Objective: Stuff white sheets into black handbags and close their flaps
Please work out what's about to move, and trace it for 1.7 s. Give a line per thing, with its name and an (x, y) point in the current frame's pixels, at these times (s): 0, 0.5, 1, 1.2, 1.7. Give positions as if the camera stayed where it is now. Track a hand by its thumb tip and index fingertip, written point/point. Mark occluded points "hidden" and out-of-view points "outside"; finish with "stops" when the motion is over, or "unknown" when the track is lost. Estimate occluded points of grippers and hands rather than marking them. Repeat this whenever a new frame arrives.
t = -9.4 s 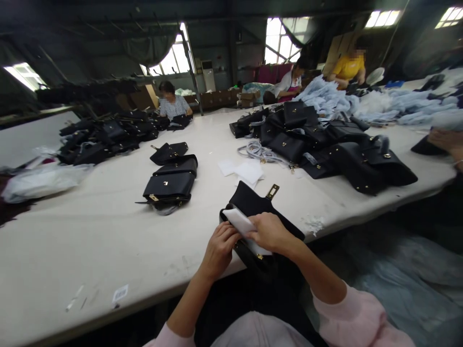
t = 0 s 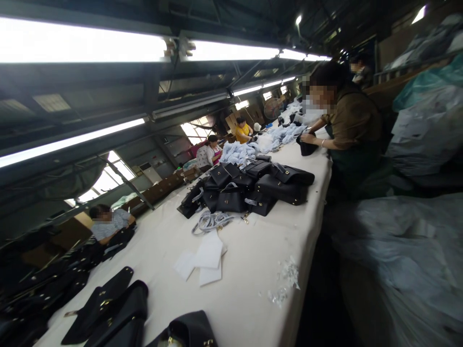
white foam sheet: hidden (185, 334) (203, 328) (209, 326) (211, 326)

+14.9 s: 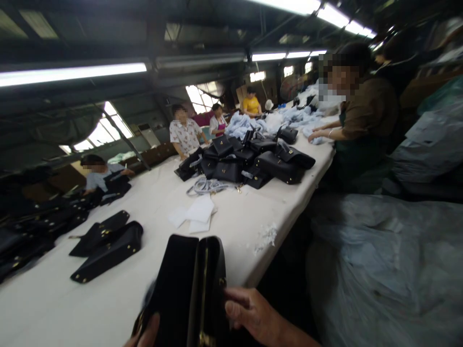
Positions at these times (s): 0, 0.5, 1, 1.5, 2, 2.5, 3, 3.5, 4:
black handbag with gold clasp: (190, 292) (219, 289) (221, 278) (224, 292) (200, 267) (206, 275) (184, 269) (191, 258) (190, 259)
white foam sheet: (200, 210) (200, 210) (200, 210) (200, 210) (200, 210) (200, 210) (200, 210) (194, 208) (193, 194)
right hand: (228, 302)/(221, 299) (230, 288)/(222, 288) outside/(217, 329) (252, 245)/(248, 243) (233, 253)/(224, 250) (236, 247)/(231, 248) (189, 264)/(189, 266) (198, 214)/(201, 200) (197, 206)/(199, 201)

